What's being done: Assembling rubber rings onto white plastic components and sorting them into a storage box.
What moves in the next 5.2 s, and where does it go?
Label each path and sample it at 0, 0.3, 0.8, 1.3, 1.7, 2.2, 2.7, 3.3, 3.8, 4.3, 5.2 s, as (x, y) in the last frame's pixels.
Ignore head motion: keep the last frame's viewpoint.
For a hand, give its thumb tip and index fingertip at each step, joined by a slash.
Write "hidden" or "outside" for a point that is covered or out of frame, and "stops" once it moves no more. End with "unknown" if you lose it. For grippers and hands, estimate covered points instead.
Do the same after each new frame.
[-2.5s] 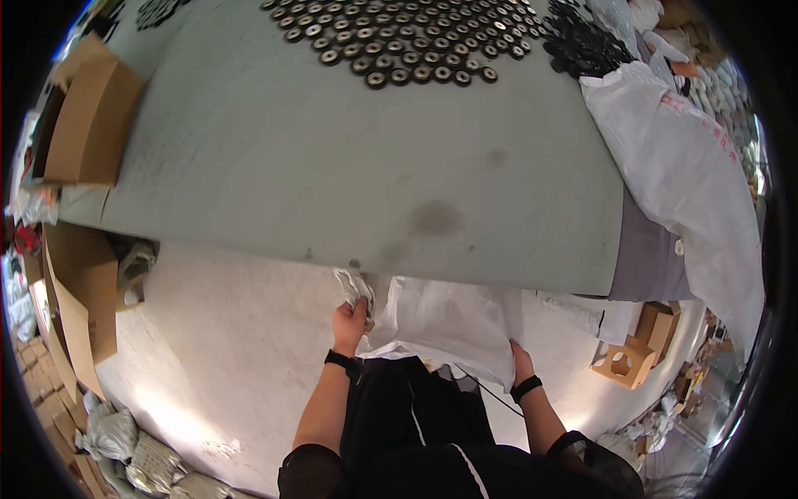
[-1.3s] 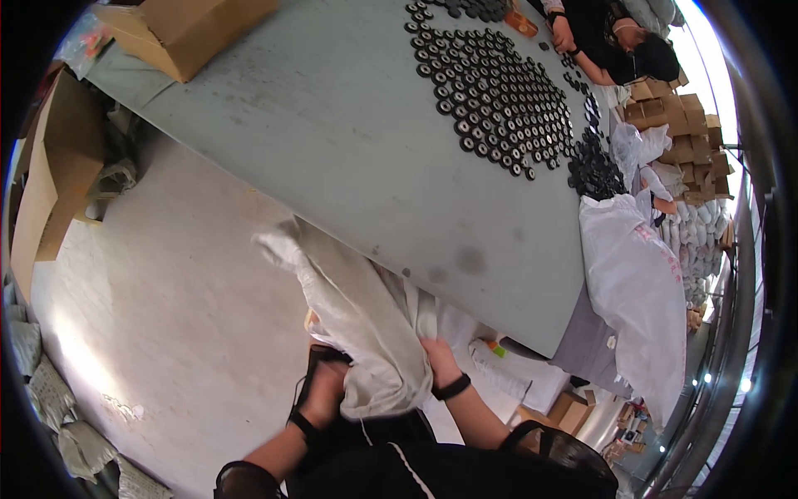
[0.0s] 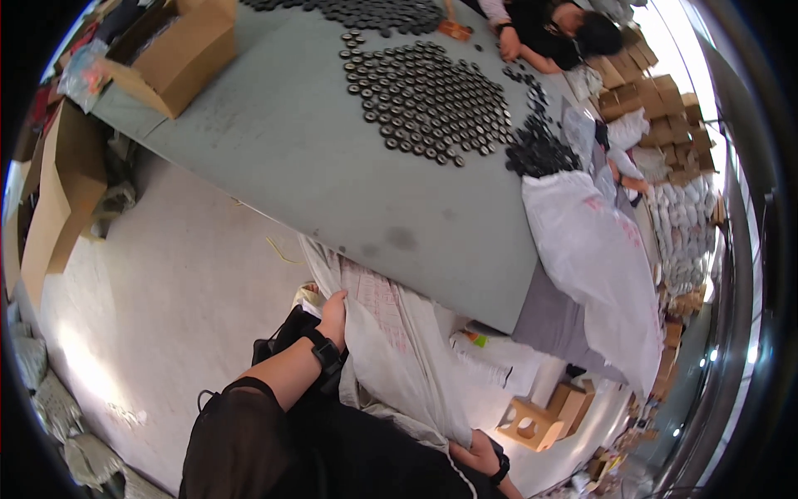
grey woven sack with red print: (393, 356) (396, 375) (332, 376) (364, 455) outside outside outside (641, 421) (619, 345) (637, 274) (618, 254)
left hand: (347, 288)/(365, 298) (351, 319)/(360, 329) (333, 373)/(313, 370) (349, 469)/(348, 457) outside outside (509, 497)/outside (671, 397)/(669, 395) (633, 345)/(633, 339) (659, 281)/(654, 273) (604, 329)/(601, 333)
right hand: (447, 444)/(439, 434) (439, 467)/(430, 460) (386, 375)/(363, 365) (429, 429)/(417, 416) outside/(474, 494) (509, 498)/(509, 492) (575, 484)/(575, 481) (644, 432)/(652, 424) (646, 348)/(648, 343) (639, 349)/(636, 344) (606, 369)/(604, 366)

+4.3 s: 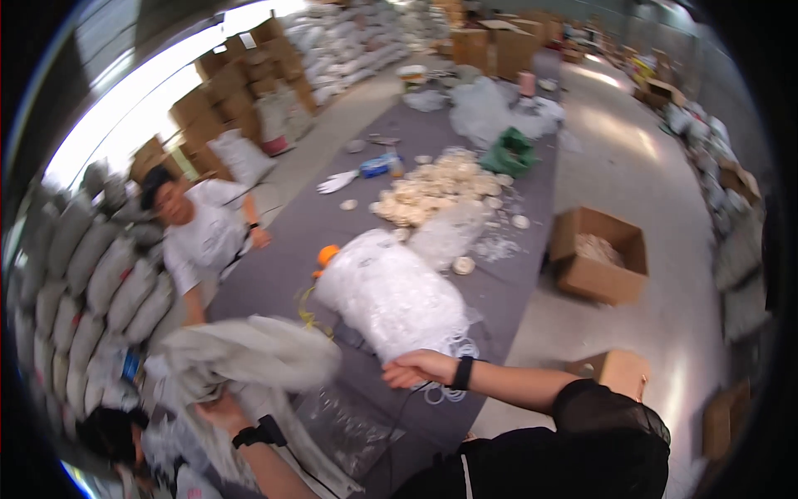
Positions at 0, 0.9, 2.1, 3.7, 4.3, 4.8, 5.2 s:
grey woven sack with red print: (249, 374) (228, 331) stops
left hand: (201, 397)/(208, 382) (323, 494)/outside outside outside outside outside outside
right hand: (401, 360)/(390, 368) (502, 325)/(499, 324) (514, 319)/(515, 309) outside/(474, 498) outside outside outside

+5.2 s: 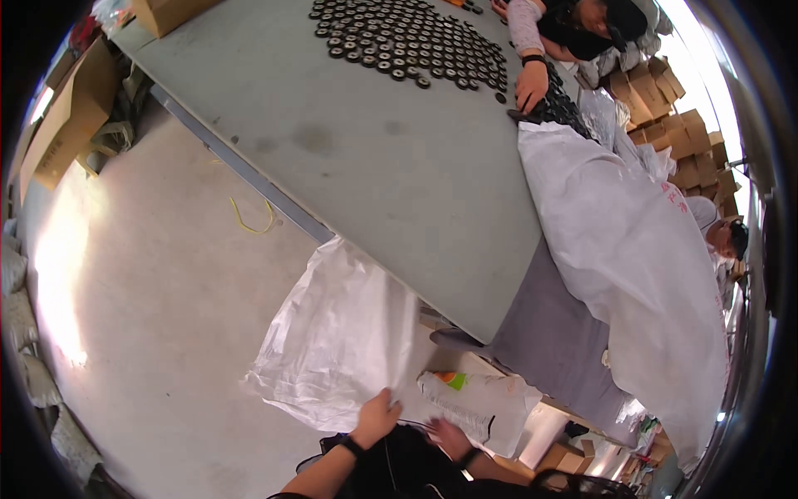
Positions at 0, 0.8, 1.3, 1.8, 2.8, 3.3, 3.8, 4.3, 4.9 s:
white woven sack with blue logo: (339, 337) (389, 379) (368, 392) (343, 427) (503, 479) (667, 266) (668, 293) (655, 300) (655, 300)
left hand: (397, 404)/(388, 398) (346, 312)/(348, 298) (367, 310)/(367, 333) (415, 445)/(392, 439) outside (691, 385)/(694, 374) (700, 399)/(708, 392) (620, 436)/(619, 432) (625, 421)/(624, 419)
right hand: (443, 418)/(430, 420) (424, 346)/(412, 352) (441, 464)/(434, 446) outside outside (612, 497)/(611, 485) (583, 485)/(579, 481) (602, 469)/(598, 466) (617, 446)/(614, 444)

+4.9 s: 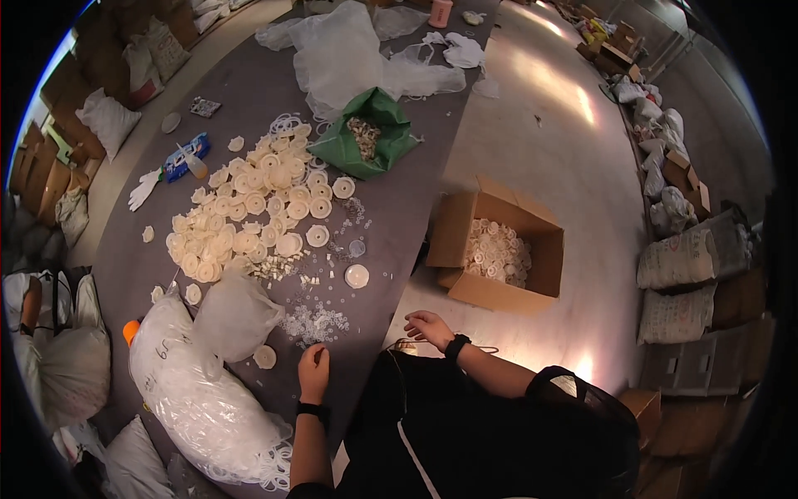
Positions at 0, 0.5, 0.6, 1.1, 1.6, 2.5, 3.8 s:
white round plastic component: (357, 276) (354, 279) (353, 281) (354, 274) (363, 277) (373, 278) (389, 261)
white round plastic component: (264, 357) (264, 357) (264, 357) (264, 357) (264, 357) (342, 279) (364, 238)
left hand: (324, 352)/(322, 348) (347, 307)/(340, 303) (352, 297)/(343, 293) (340, 279)/(338, 279) (306, 327)/(298, 333) (328, 286)/(341, 278) (389, 267)/(381, 260)
right hand: (410, 321)/(405, 320) (361, 291)/(347, 266) (361, 290)/(348, 267) (352, 267)/(351, 274) (355, 254)/(358, 272) (363, 255)/(359, 266) (375, 235)/(371, 239)

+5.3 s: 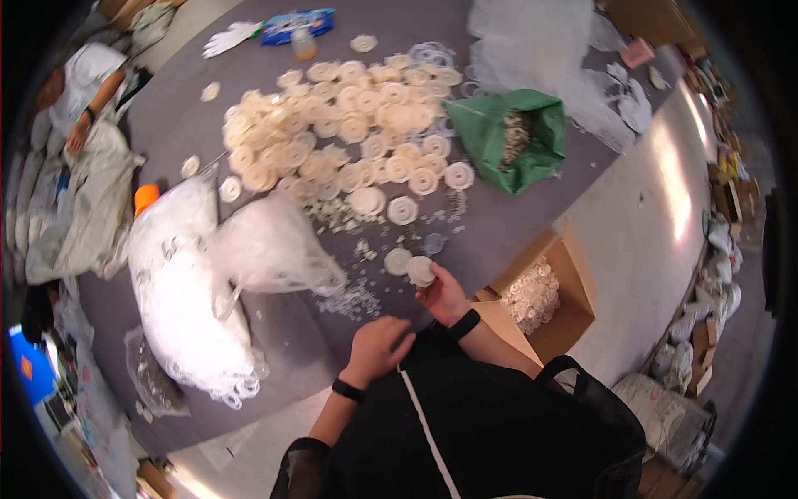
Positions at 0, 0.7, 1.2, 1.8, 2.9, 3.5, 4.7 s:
white round plastic component: (420, 269) (366, 311) (366, 304) (366, 291) (388, 292) (487, 300) hidden
white round plastic component: (401, 210) (401, 210) (401, 210) (401, 210) (401, 210) (401, 210) (410, 235)
white rubber ring: hidden (253, 385) (263, 376) (368, 296) (385, 292) (483, 300) hidden
left hand: (400, 332)/(396, 325) (260, 378)/(256, 377) (274, 372)/(272, 374) (364, 312)/(361, 305) (373, 308)/(376, 291) (437, 258)/(436, 272) (394, 234)/(393, 232)
right hand: (438, 264)/(423, 264) (378, 299)/(367, 301) (376, 295)/(371, 298) (385, 285)/(375, 287) (402, 307)/(388, 290) (502, 298)/(493, 300) (428, 232)/(416, 228)

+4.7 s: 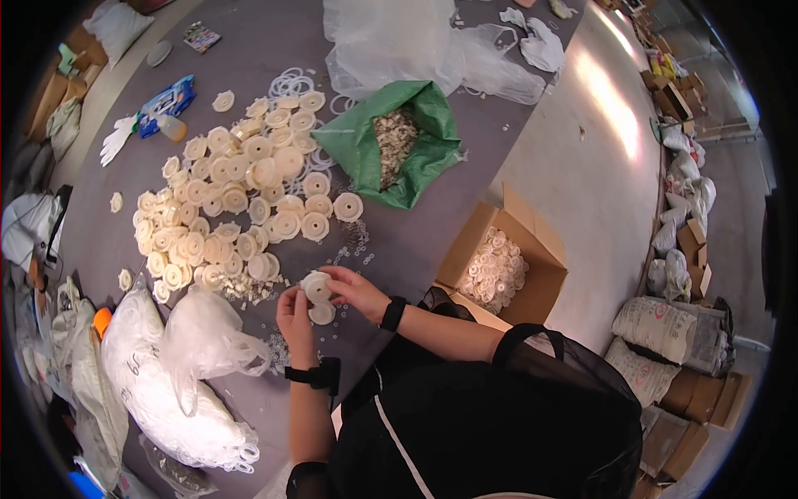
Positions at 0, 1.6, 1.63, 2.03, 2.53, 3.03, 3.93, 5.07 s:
white round plastic component: (317, 287) (295, 364) (295, 364) (306, 355) (308, 346) (314, 329) (314, 336) (349, 342)
white rubber ring: hidden (250, 449) (249, 449) (270, 398) (306, 354) (312, 332) (313, 338) (349, 343)
left hand: (300, 293)/(300, 290) (257, 443)/(256, 446) (257, 443)/(256, 446) (283, 405)/(278, 404) (320, 370)/(314, 367) (325, 347)/(320, 346) (300, 343)/(293, 337) (330, 330)/(332, 327)
right hand: (331, 279)/(321, 277) (299, 352)/(295, 356) (299, 353)/(295, 356) (308, 348)/(306, 351) (318, 335)/(312, 336) (322, 330)/(314, 323) (326, 336)/(318, 334) (345, 316)/(336, 329)

